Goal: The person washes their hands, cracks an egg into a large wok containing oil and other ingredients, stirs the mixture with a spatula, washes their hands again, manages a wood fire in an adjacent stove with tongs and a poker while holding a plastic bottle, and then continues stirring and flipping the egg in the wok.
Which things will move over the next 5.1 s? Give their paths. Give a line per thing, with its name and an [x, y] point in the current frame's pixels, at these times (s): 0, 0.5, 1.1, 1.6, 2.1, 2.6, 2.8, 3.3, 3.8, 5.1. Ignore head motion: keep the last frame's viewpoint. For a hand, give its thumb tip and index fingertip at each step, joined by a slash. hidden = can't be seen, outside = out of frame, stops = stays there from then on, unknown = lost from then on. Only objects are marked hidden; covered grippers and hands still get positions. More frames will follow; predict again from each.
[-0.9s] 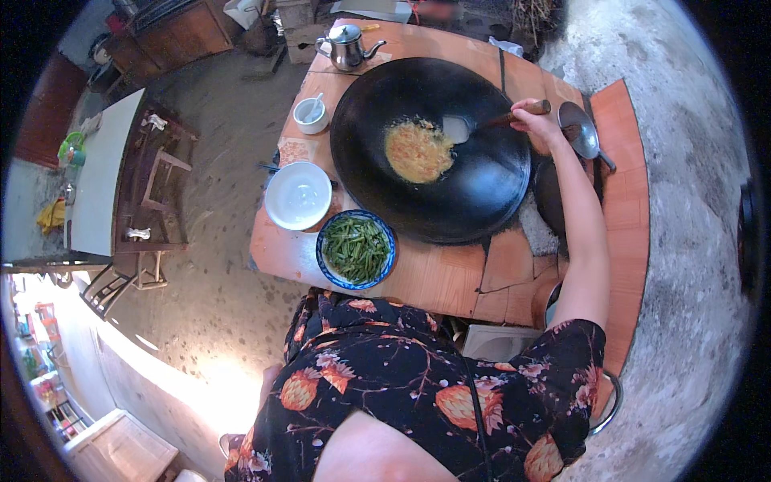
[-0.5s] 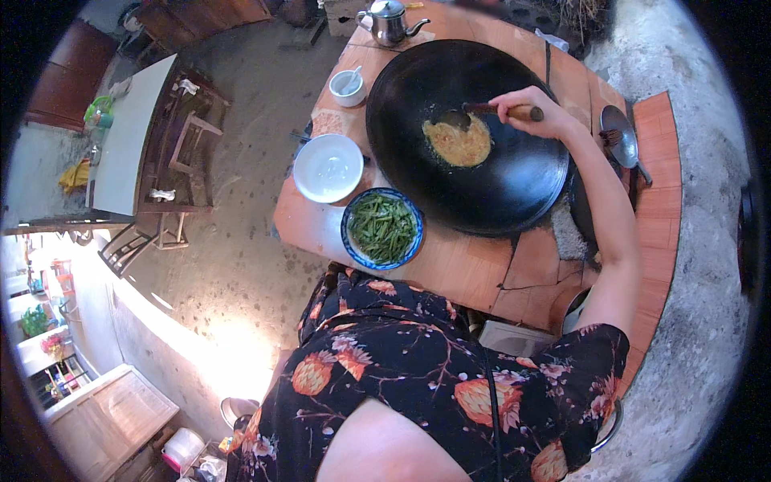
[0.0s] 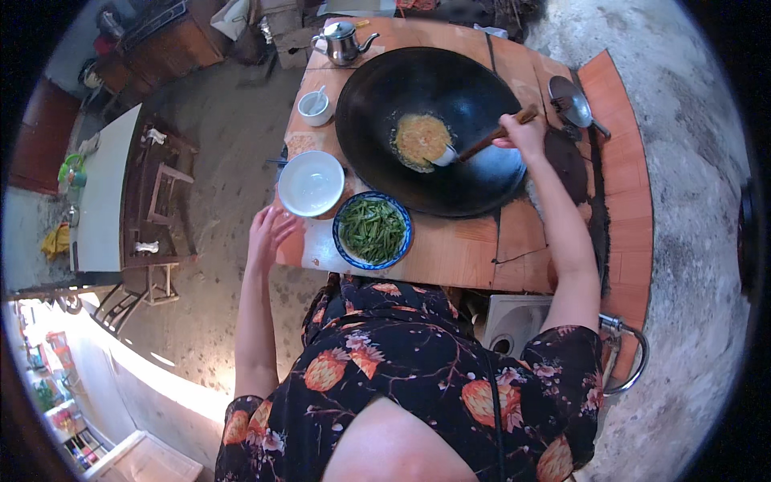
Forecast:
metal spatula with wooden handle: [482, 142] [449, 181] [433, 207] [437, 221] [454, 200] [461, 151] [447, 133] [484, 106] [449, 113] [466, 145]
large white bowl: [311, 183] [301, 184] [557, 301] [567, 377] [593, 251] [238, 204] [233, 241] [264, 213] [273, 216] [277, 207]
left hand: [272, 209]/[274, 206] [288, 207]/[281, 191] [526, 286]/[541, 244] [532, 365]/[568, 357] [577, 233]/[560, 211] [228, 229]/[231, 218] [229, 266]/[229, 260] [260, 241]/[264, 236] [268, 245]/[269, 237] [272, 236]/[275, 229]
right hand: [504, 115]/[506, 124] [464, 231]/[462, 225] [416, 258]/[417, 243] [424, 247]/[420, 231] [439, 246]/[447, 227] [489, 117]/[490, 131] [465, 108]/[468, 120] [497, 96]/[497, 97] [470, 123]/[465, 121] [483, 168]/[482, 162]

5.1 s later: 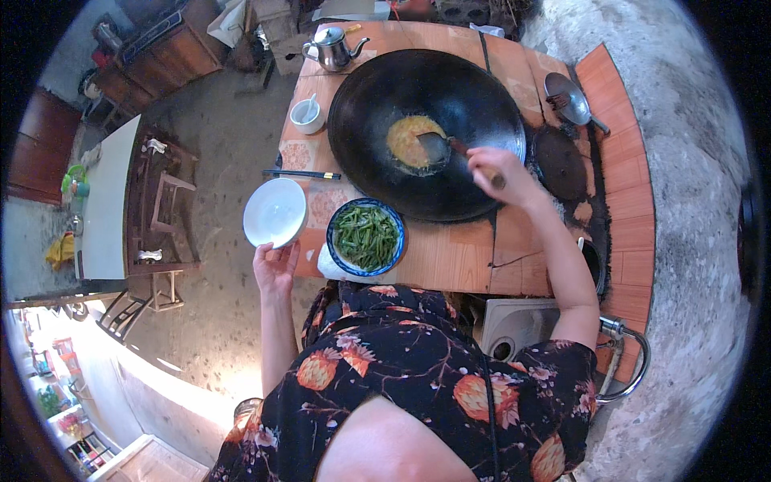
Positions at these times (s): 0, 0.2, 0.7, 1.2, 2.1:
metal spatula with wooden handle: [460, 149] [440, 176] [429, 193] stops
large white bowl: [275, 213] [277, 220] [293, 231] [299, 222] [286, 216]
pair of black chopsticks: [302, 174] [302, 174] [298, 174] [298, 165] [425, 129]
left hand: [270, 242]/[273, 235] [273, 250]/[279, 238] [285, 259]/[278, 251] [290, 245]/[289, 239] [322, 176]/[367, 176]
right hand: [479, 172]/[477, 166] [452, 217]/[451, 212] [337, 178]/[338, 177] [307, 170]/[313, 164] [439, 121]/[431, 121]

